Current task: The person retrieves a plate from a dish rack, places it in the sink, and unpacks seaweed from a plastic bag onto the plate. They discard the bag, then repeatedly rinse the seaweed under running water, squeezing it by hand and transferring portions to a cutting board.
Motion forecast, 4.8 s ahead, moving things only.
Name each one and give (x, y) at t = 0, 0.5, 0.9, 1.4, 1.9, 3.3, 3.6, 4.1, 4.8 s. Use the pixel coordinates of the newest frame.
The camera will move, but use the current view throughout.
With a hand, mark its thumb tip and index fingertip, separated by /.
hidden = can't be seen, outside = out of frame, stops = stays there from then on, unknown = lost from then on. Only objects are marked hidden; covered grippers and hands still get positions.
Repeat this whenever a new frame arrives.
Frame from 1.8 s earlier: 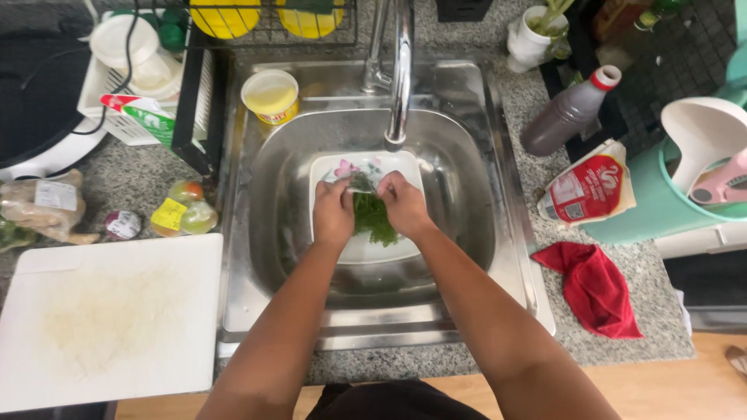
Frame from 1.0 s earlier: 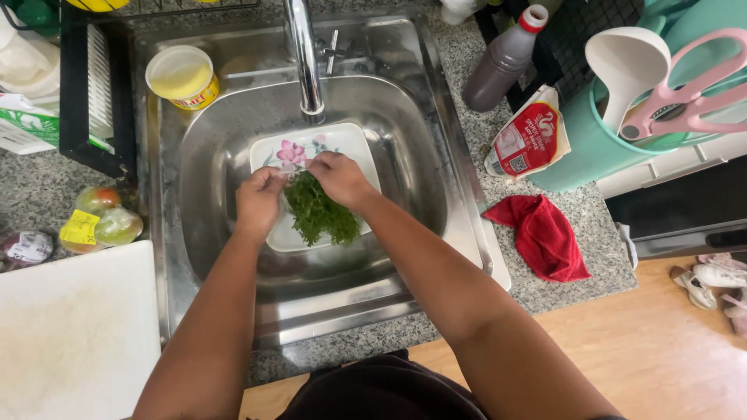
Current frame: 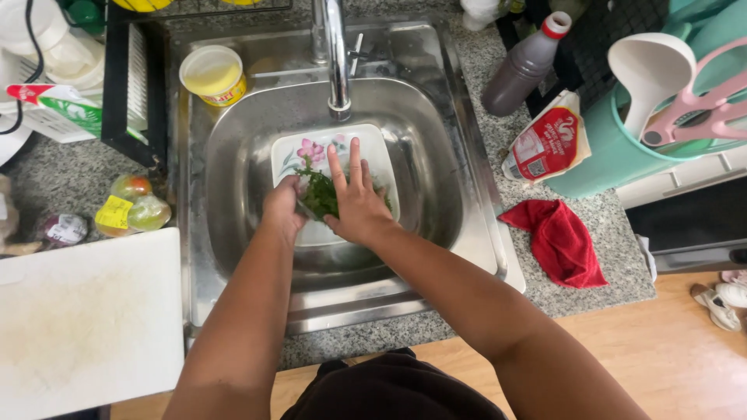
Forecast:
bunch of green seaweed: (320, 195) (327, 189) (337, 191) (341, 195) (339, 203) (334, 170) stops
clear plastic bag: (303, 196) (302, 176) (308, 169) (311, 164) (336, 161) (355, 163) (353, 183) (384, 206) (479, 274)
left hand: (298, 176)/(302, 180) (277, 177)/(291, 175) (269, 172)/(283, 173) (291, 189)/(280, 171) (327, 181)/(320, 154) (341, 196)/(339, 182) (347, 226)/(341, 202) (392, 299)/(380, 258) (536, 385)/(518, 336)
right hand: (327, 221)/(333, 147) (335, 215)/(340, 149) (372, 195)/(332, 160) (384, 190)/(355, 149) (352, 191)/(353, 182) (356, 188)/(354, 176) (354, 210)/(342, 200) (424, 267)/(413, 240) (579, 367)/(573, 362)

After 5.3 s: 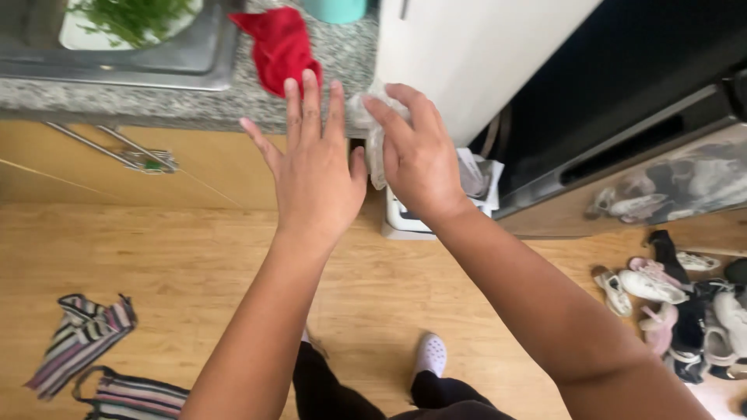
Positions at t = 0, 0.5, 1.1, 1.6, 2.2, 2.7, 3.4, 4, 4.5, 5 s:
clear plastic bag: (371, 123) (472, 157) (453, 167) (418, 179) (418, 179) (418, 179) (418, 179) hidden hidden hidden
left hand: (353, 154)/(330, 81) (464, 177)/(462, 125) (456, 176)/(455, 135) (454, 188)/(452, 150) (439, 218)/(434, 171) (290, 231)/(259, 165) (94, 142)/(31, 69) (0, 49)/outside (1, 18)/outside (54, 9)/outside
right hand: (392, 136)/(367, 102) (509, 166)/(511, 150) (476, 176)/(468, 165) (479, 184)/(475, 166) (460, 221)/(462, 179) (306, 235)/(290, 175) (96, 141)/(55, 68) (5, 30)/outside (19, 15)/outside (66, 4)/outside

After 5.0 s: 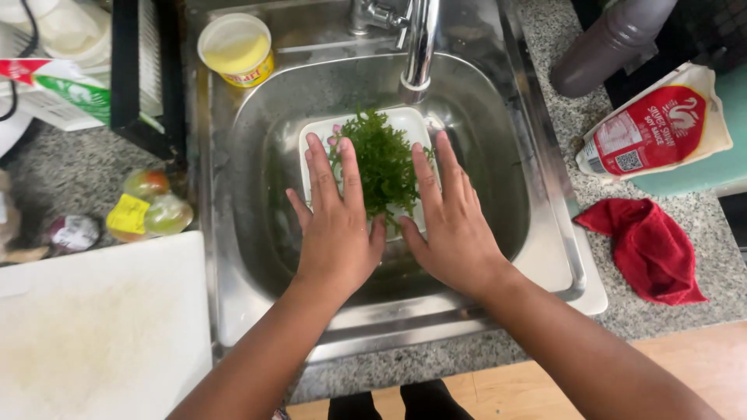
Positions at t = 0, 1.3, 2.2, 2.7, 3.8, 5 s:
bunch of green seaweed: (379, 163) (375, 167) (395, 176) (395, 176) (398, 183) (396, 226)
left hand: (380, 221)/(341, 140) (383, 191)/(365, 105) (405, 131)/(372, 61) (399, 109)/(379, 50) (393, 162)/(369, 109) (386, 189)/(383, 172)
right hand: (404, 220)/(421, 144) (390, 182)/(387, 122) (414, 104)/(417, 57) (400, 79)/(428, 23) (396, 95)/(408, 57) (378, 173)/(392, 147)

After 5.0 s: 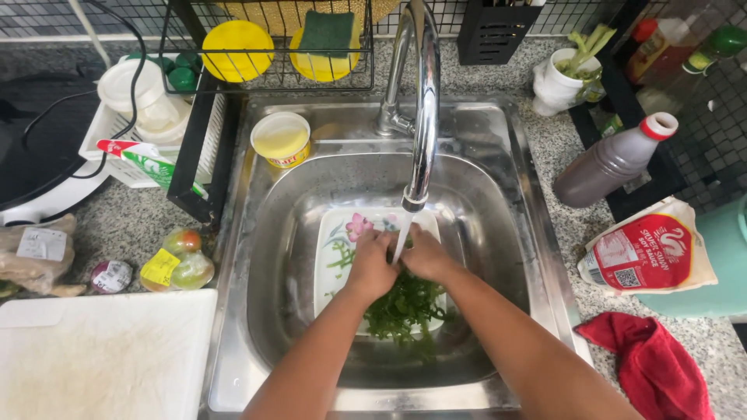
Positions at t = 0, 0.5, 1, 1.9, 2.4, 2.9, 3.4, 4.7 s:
bunch of green seaweed: (403, 301) (402, 299) (385, 290) (382, 280) (380, 250) (382, 268) (377, 276) (375, 264)
left hand: (396, 264)/(395, 248) (397, 299)/(382, 227) (396, 261)/(384, 226) (376, 284)/(380, 240) (378, 285)/(370, 226) (384, 283)/(365, 233) (363, 243)/(352, 235) (378, 297)/(348, 227)
right hand: (390, 247)/(406, 224) (400, 243)/(408, 220) (400, 282)/(415, 243) (394, 315)/(391, 229) (404, 259)/(399, 236) (385, 293)/(371, 217) (382, 271)/(380, 225) (385, 306)/(388, 223)

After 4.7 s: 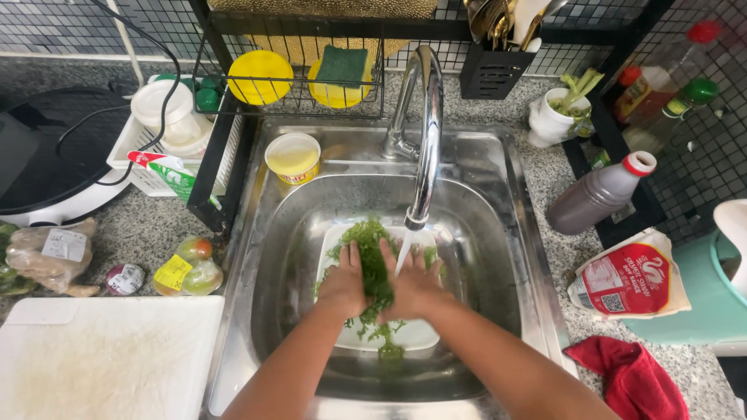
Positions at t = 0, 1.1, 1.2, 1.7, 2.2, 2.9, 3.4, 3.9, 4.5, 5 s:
bunch of green seaweed: (373, 275) (382, 301) (380, 298) (383, 297) (389, 297) (405, 293) (398, 285) (398, 285) (390, 281) (400, 297)
left hand: (374, 308)/(348, 239) (371, 295)/(371, 267) (369, 292)/(363, 265) (362, 294)/(352, 259) (381, 285)/(375, 249) (413, 256)/(389, 225) (413, 259)/(390, 226) (418, 293)/(414, 236) (388, 300)/(339, 241) (414, 302)/(380, 227)
right hand: (381, 317)/(386, 237) (393, 295)/(368, 260) (391, 291)/(372, 258) (389, 289)/(375, 254) (387, 279)/(384, 255) (429, 184)/(427, 159) (429, 154)/(428, 152) (424, 207)/(435, 201) (402, 240)/(393, 235) (418, 238)/(413, 232)

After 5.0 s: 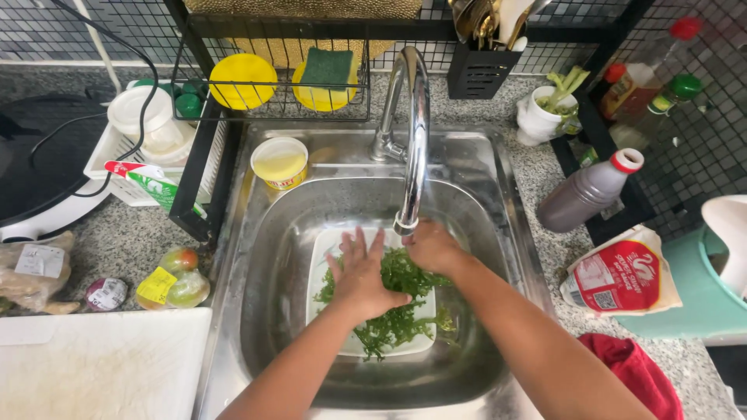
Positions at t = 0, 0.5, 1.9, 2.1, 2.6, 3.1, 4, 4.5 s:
bunch of green seaweed: (394, 301) (398, 298) (388, 295) (386, 298) (389, 303) (395, 307) (378, 303) (378, 303)
left hand: (408, 306)/(373, 231) (386, 285)/(378, 260) (369, 278)/(345, 257) (370, 278)/(345, 256) (373, 279)/(343, 253) (385, 276)/(352, 240) (359, 280)/(344, 241) (337, 315)/(325, 260)
right hand: (411, 241)/(406, 235) (443, 338)/(436, 326) (401, 253)/(384, 240) (394, 252)/(378, 226) (390, 256)/(369, 243) (394, 255)/(373, 239) (381, 291)/(387, 251) (373, 312)/(384, 270)

